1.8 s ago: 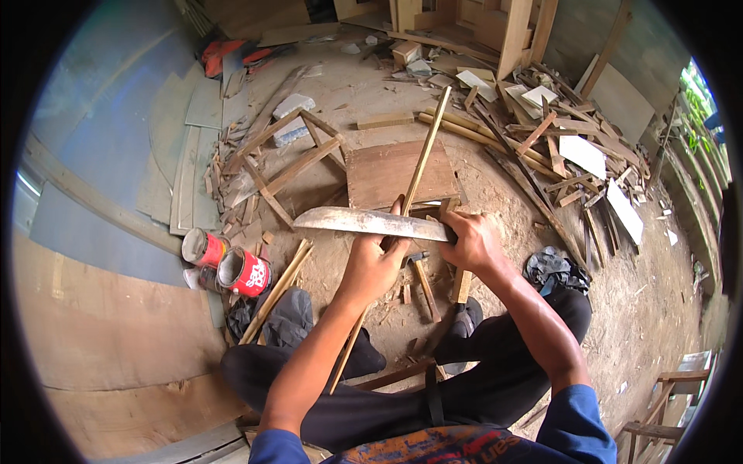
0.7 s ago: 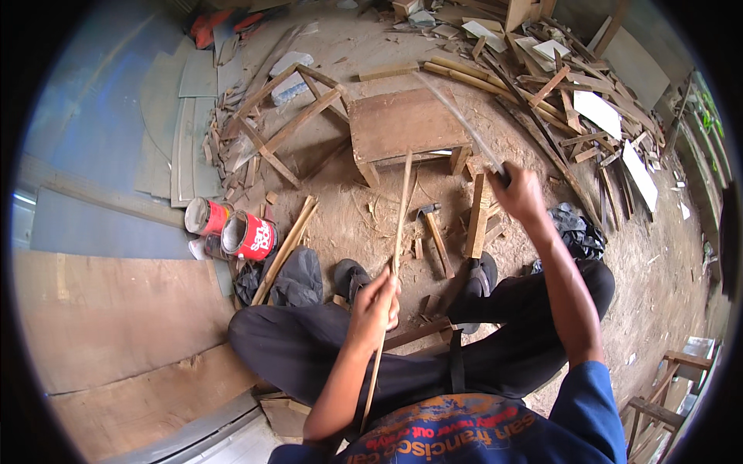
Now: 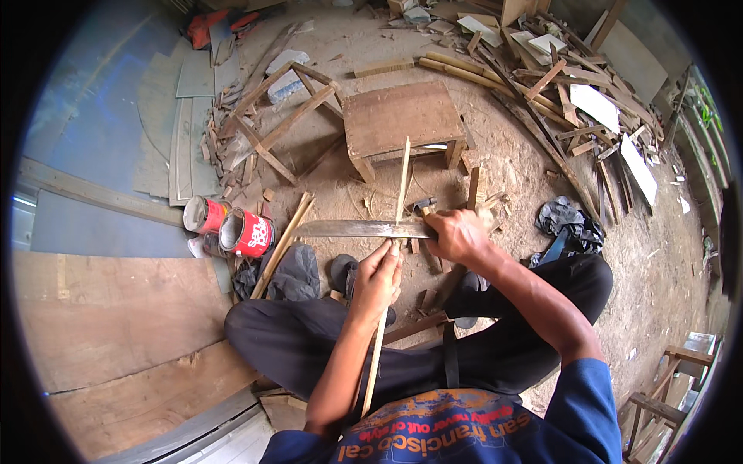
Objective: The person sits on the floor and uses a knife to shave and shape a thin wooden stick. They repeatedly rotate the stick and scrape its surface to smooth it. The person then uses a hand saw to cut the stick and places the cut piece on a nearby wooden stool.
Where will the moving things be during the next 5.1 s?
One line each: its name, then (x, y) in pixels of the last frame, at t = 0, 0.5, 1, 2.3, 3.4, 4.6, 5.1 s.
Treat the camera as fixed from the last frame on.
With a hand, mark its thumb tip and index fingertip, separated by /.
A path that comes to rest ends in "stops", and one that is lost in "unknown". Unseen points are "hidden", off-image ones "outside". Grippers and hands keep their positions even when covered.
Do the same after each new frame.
long thin bamboo strip: (389, 273) (393, 281) (396, 290) (382, 275) (381, 289) (384, 286) (384, 284)
large knife with wooden handle: (383, 230) (391, 215) (399, 195) (371, 248) (396, 203) (372, 262) (379, 238)
left hand: (394, 250)/(402, 260) (394, 261)/(403, 262) (400, 272)/(410, 271) (376, 253)/(394, 260) (381, 271)/(400, 262) (377, 267)/(387, 249) (380, 267)/(387, 247)
right hand: (429, 243)/(434, 231) (434, 225)/(437, 219) (442, 208)/(449, 203) (429, 247)/(433, 241) (443, 215)/(446, 216) (429, 252)/(431, 240) (433, 246)/(438, 240)

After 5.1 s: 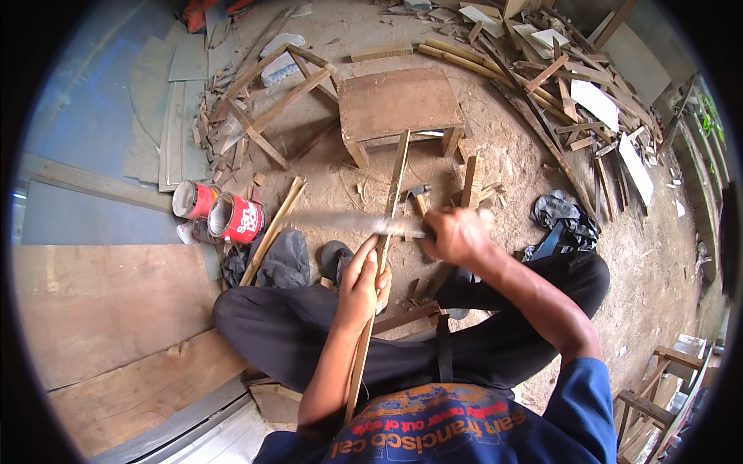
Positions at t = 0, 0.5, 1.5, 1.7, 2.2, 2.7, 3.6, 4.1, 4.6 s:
long thin bamboo strip: (378, 273) (376, 302) (381, 265) (377, 267) (379, 287) (381, 274) (374, 275) (372, 292) (373, 288)
large knife with wooden handle: (374, 224) (416, 156) (363, 241) (377, 218) (443, 131) (367, 242) (368, 235) (459, 127) (421, 177)
left hand: (374, 255)/(383, 234) (379, 271)/(382, 248) (375, 248)/(395, 242) (371, 248)/(391, 236) (376, 278)/(394, 258) (374, 257)/(392, 255) (369, 259)/(384, 235) (365, 281)/(379, 253) (365, 252)/(383, 231)
right hand: (429, 234)/(435, 229) (451, 188)/(457, 191) (422, 246)/(420, 229) (430, 226)/(429, 210) (472, 171)/(477, 175) (421, 240)/(420, 225) (426, 234)/(432, 229) (477, 165)/(483, 173) (444, 198)/(452, 201)

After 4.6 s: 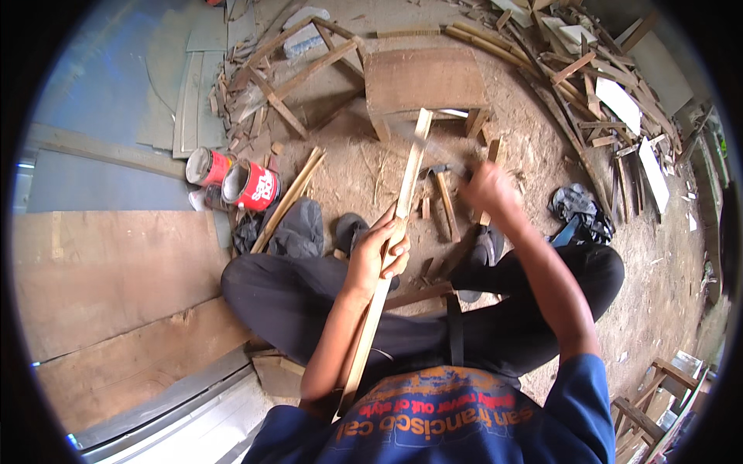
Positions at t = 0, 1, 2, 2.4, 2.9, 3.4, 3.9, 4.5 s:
long thin bamboo strip: (389, 261) (336, 202) (319, 169) (389, 156) (407, 209) (399, 229) (386, 233) (365, 244)
large knife with wooden handle: (441, 154) (428, 122) (406, 138) (380, 144) (502, 51) (402, 137) (379, 185) (499, 83)
left hand: (384, 224)/(402, 204) (316, 168)/(337, 155) (307, 149)/(306, 123) (381, 136)/(384, 110) (396, 192)/(417, 171) (395, 211)/(411, 191) (385, 210)/(400, 186) (360, 214)/(380, 200)
right hand: (464, 177)/(471, 181) (455, 167)/(468, 177) (450, 183)/(458, 181) (461, 162)/(466, 159) (510, 107)/(511, 117) (461, 168)/(466, 168) (446, 192)/(450, 191) (500, 122)/(508, 136)

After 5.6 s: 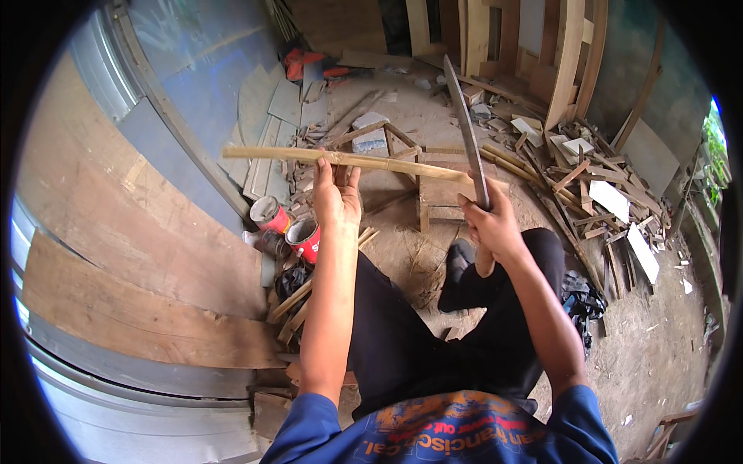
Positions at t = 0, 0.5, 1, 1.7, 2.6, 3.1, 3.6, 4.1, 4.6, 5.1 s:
long thin bamboo strip: (366, 161) (392, 143) (434, 161) (375, 198) (379, 149) (410, 225) (377, 187) (378, 188) (384, 198) (384, 198)
large knife with wooden handle: (472, 157) (480, 126) (499, 138) (499, 271) (479, 260) (468, 253) stops
small wooden stool with plywood top: (453, 191) (453, 191) (453, 191) (453, 191) (453, 191) (453, 191) (453, 191) (453, 191) (456, 182) (474, 164)
left hand: (321, 160)/(322, 148) (345, 150)/(353, 147) (417, 169)/(414, 140) (381, 203)/(382, 205) (382, 154)/(386, 157) (345, 233)/(347, 234) (369, 189)/(366, 189) (370, 197)/(369, 195) (369, 201)/(364, 204) (384, 247)/(359, 230)
right hand: (463, 198)/(471, 179) (457, 149)/(465, 148) (483, 162)/(488, 163) (494, 289)/(494, 292) (407, 203)/(412, 209) (438, 263)/(442, 273) (388, 214)/(391, 213) (397, 222)/(401, 218) (475, 190)/(475, 197) (496, 167)/(496, 172)

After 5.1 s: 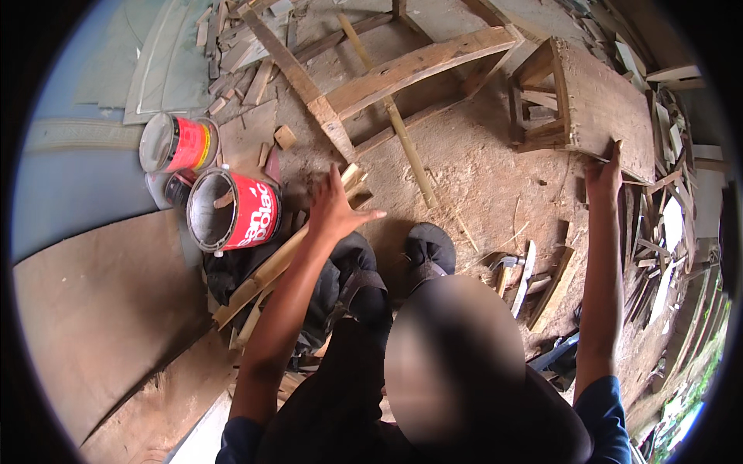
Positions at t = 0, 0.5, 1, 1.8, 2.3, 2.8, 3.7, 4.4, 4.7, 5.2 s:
long thin bamboo strip: (391, 110) (391, 110) (380, 87) (359, 133) (326, 149) (334, 163) (334, 154) stops
left hand: (378, 211)/(332, 164) (315, 241)/(298, 217) (334, 175)/(283, 126) (431, 252)/(426, 218) (280, 169)/(278, 162) (283, 146)/(283, 145) (283, 145)/(286, 145) (286, 145)/(288, 154) stops
right hand: (622, 144)/(609, 138) (434, 189)/(441, 177) (401, 165)/(416, 146) (423, 185)/(424, 165) (406, 190)/(402, 172) (463, 201)/(463, 193) (443, 218)/(442, 218) stops

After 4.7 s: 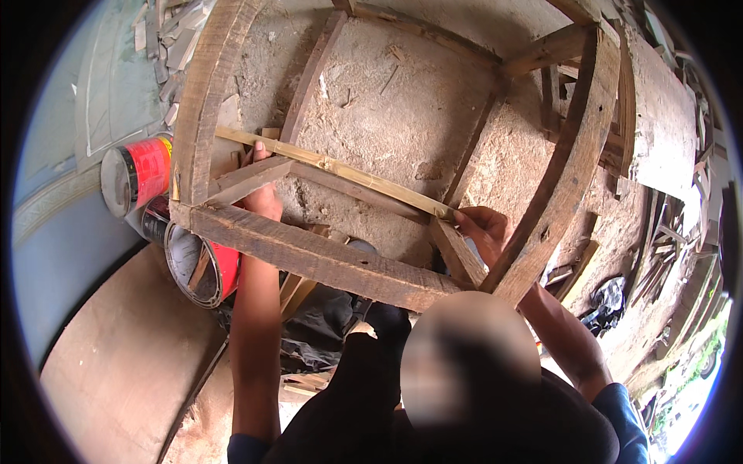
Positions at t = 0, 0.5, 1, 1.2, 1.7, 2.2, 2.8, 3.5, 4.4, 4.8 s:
long thin bamboo strip: (325, 162) (322, 160) (318, 157) (310, 156) (330, 151) (548, 257) hidden (644, 454) (483, 188) (494, 212)
hand saw with orange handle: (571, 341) (571, 341) (571, 341) (571, 341) (571, 341) (571, 341) (571, 341) (557, 329) (570, 353) (564, 339)
left hand: (256, 146)/(266, 154) (260, 144)/(270, 151) (265, 140)/(269, 150) (263, 144)/(272, 155) (248, 168)/(247, 151) (241, 374)/(250, 331) unknown
right hand: (459, 215)/(457, 215) (461, 216)/(460, 218) (462, 214)/(462, 216) (460, 212)/(460, 216) (499, 216)/(484, 202) (594, 332)/(591, 334) outside (522, 330)/(527, 330) (545, 296)/(550, 290) (527, 329)/(537, 335)

